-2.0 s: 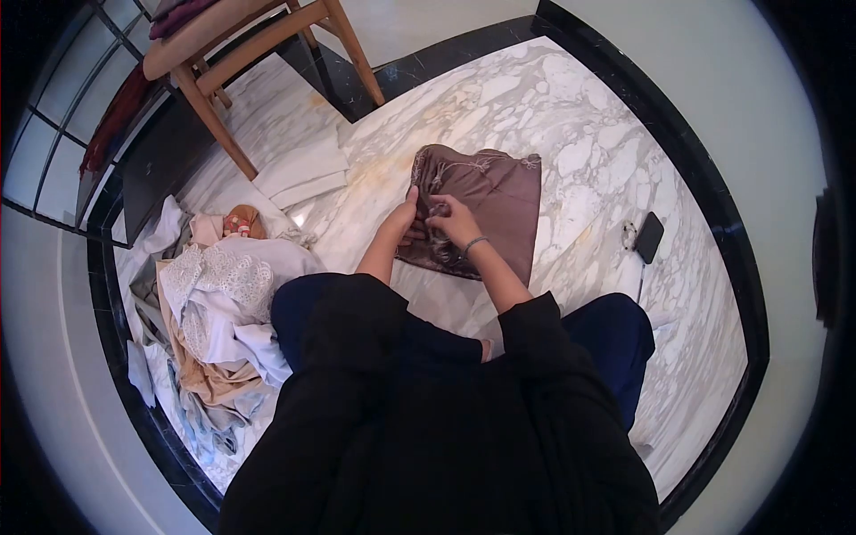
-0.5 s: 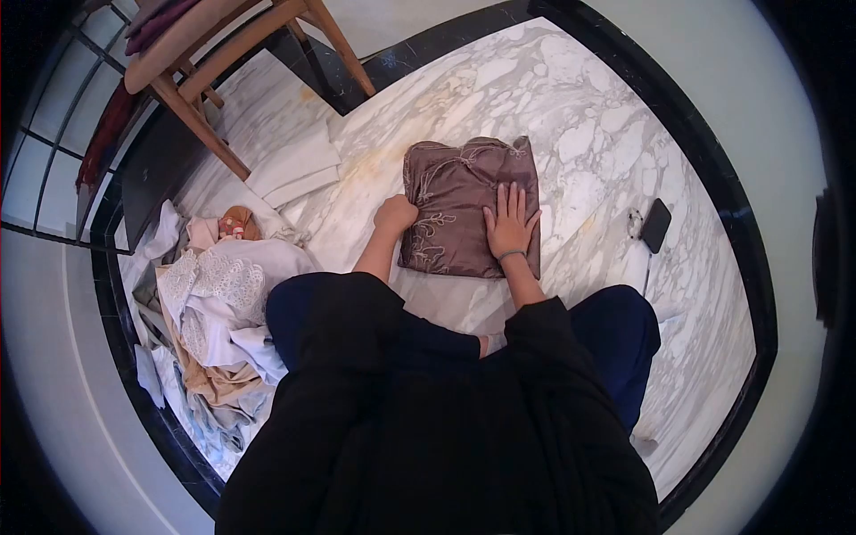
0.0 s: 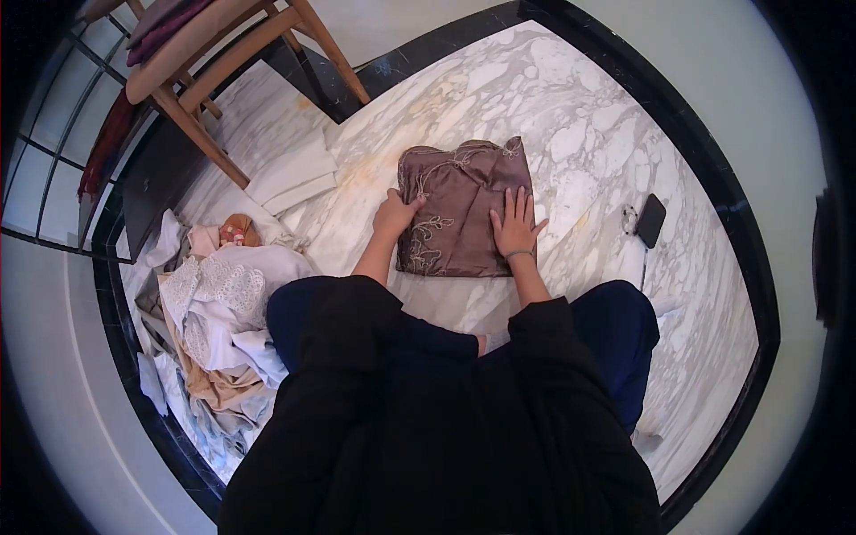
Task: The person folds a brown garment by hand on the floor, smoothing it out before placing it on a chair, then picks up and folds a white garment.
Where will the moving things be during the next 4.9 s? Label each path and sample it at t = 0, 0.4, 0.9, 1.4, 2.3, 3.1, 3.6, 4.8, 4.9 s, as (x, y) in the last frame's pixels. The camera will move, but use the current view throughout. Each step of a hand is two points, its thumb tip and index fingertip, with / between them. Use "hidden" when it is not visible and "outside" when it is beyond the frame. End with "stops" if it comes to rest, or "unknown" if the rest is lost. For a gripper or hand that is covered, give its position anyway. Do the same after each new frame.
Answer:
brown fringed scarf: (465, 211) (465, 210) (466, 221) (472, 223) (446, 209) (459, 234) (461, 232) (459, 217) (450, 198)
left hand: (419, 199)/(398, 196) (411, 200)/(398, 182) (422, 216)/(412, 207) (433, 219)/(430, 209) (416, 179)/(419, 203) (438, 209)/(437, 193) (455, 233)/(444, 204) (450, 176)/(455, 179) (432, 160)/(444, 163)
right hand: (494, 212)/(511, 189) (532, 232)/(532, 209) (508, 268)/(511, 267) (512, 248)/(510, 230) (426, 241)/(443, 206) (453, 218)/(467, 192) (458, 223)/(465, 195) (524, 189)/(513, 200) (507, 183)/(479, 199)

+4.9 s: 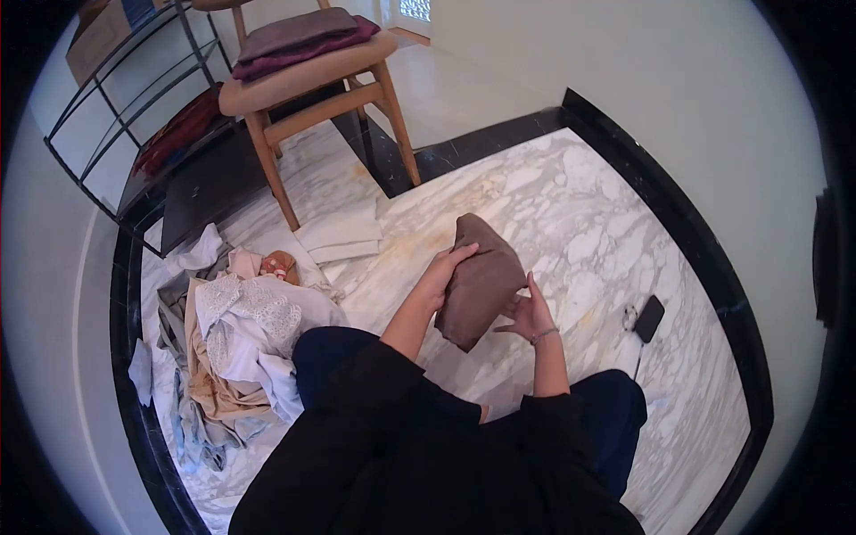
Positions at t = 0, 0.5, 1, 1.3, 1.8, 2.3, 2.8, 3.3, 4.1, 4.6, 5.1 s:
brown fringed scarf: (480, 282) (378, 197) (272, 15) (285, 37) (293, 42) stops
off-white embroidered trousers: (341, 234) (341, 234) (341, 234) (341, 234) (341, 234) (342, 234) (370, 246) (443, 287) (457, 311) (469, 312) (467, 304)
left hand: (477, 247)/(483, 251) (337, 208)/(356, 205) (329, 221)/(339, 216) (333, 222)/(342, 217) (328, 224)/(336, 218) (303, 240)/(303, 235) (312, 236)/(314, 231) (385, 223)/(393, 224) (486, 322)/(471, 292) (486, 312)/(482, 303) (490, 282)/(481, 279)
right hand: (528, 276)/(503, 287) (416, 143)/(394, 145) outside (315, 19)/(307, 21) (288, 35)/(282, 36) (343, 252)/(340, 231) (387, 254)/(388, 250) (475, 295)/(461, 299) (478, 354)/(474, 346) (514, 324)/(531, 313) (506, 320)/(506, 317)

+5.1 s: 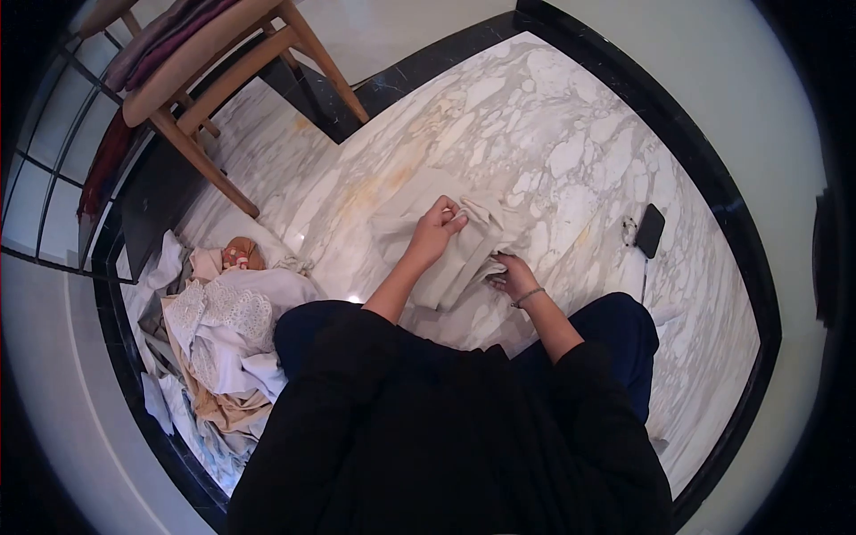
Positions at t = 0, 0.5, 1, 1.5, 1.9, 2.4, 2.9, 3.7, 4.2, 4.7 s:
off-white embroidered trousers: (447, 243) (442, 245) (433, 254) (440, 255) (448, 202) (457, 206) (464, 230) (632, 148) hidden (606, 361)
left hand: (465, 219)/(455, 216) (465, 212)/(465, 221) (476, 297)/(482, 288) (453, 214)/(461, 216) (325, 184)/(330, 178) (441, 246)/(433, 220) (470, 241)/(473, 243) unknown
right hand: (494, 256)/(493, 250) (495, 254)/(487, 250) (502, 248)/(497, 242) (502, 248)/(493, 241) (552, 233)/(550, 227) (484, 276)/(494, 245) (500, 257)/(500, 249) (740, 21)/(730, 15) unknown

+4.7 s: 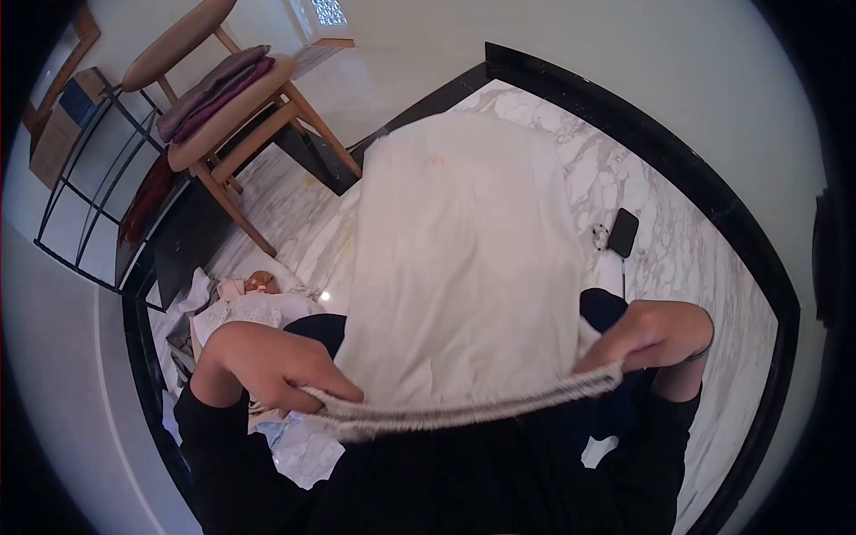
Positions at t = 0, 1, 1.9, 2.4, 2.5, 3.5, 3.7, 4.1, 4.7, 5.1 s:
off-white embroidered trousers: (464, 267) (512, 153) (465, 164) (464, 157) (465, 156) (472, 175) (470, 175) (469, 181) (457, 184) (454, 185)
left hand: (322, 397)/(360, 395) (392, 229)/(401, 213) (439, 272)/(448, 259) (446, 252)/(447, 245) (447, 251)/(449, 243) (482, 291)/(486, 283) (473, 293)/(469, 285) (479, 304)/(482, 291) (480, 276)/(481, 263) (470, 267)/(468, 248)
right hand: (608, 371)/(578, 368) (594, 212)/(589, 194) (527, 267)/(520, 255) (545, 239)/(553, 235) (550, 237)/(555, 239) (558, 239)/(562, 237) (560, 239)/(564, 235) (562, 229)/(552, 228) (502, 248)/(492, 250) (478, 277)/(478, 267)

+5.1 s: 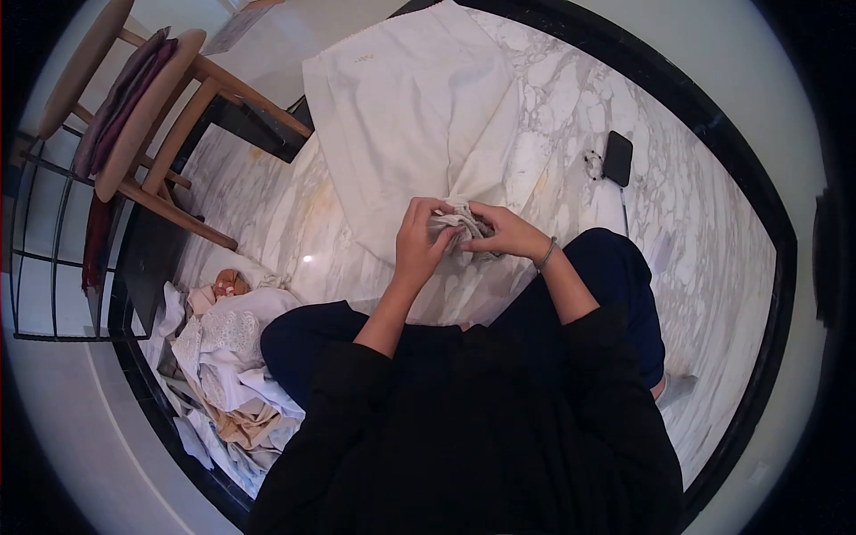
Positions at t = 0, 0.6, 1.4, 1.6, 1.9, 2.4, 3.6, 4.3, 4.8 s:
off-white embroidered trousers: (417, 131) (420, 148) (589, 250) (582, 295) (557, 302) (618, 295) (598, 292) (543, 202) (496, 143)
left hand: (455, 229)/(448, 206) (481, 269)/(483, 249) (532, 289)/(555, 273) (598, 325)/(626, 317) (561, 375)/(578, 366) (458, 280)/(465, 271) (342, 252)/(342, 246) (206, 221)/(210, 221) (223, 255)/(225, 241)
right hand: (466, 240)/(463, 226) (546, 259)/(532, 234) unknown

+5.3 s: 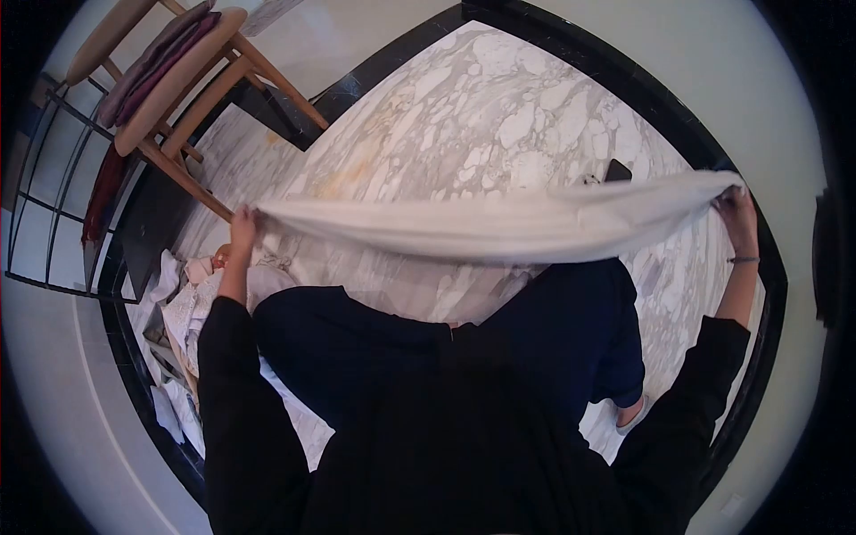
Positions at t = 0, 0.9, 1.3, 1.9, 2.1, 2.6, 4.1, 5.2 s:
off-white embroidered trousers: (495, 225) (494, 172) (508, 157) (552, 160) (524, 174) (473, 184) (448, 192) (439, 192)
left hand: (249, 209)/(250, 206) (331, 231)/(327, 219) (360, 203)/(350, 182) (452, 192)/(445, 169) (447, 224)/(439, 208) (360, 212)/(361, 225) (361, 217)/(342, 199) (366, 219)/(351, 193)
right hand: (737, 185)/(729, 177) (690, 231)/(686, 221) (710, 223)/(706, 216) (744, 178)/(743, 164) (679, 118)/(679, 95) (385, 224)/(367, 193) (497, 209)/(503, 186) (513, 198)/(534, 180)

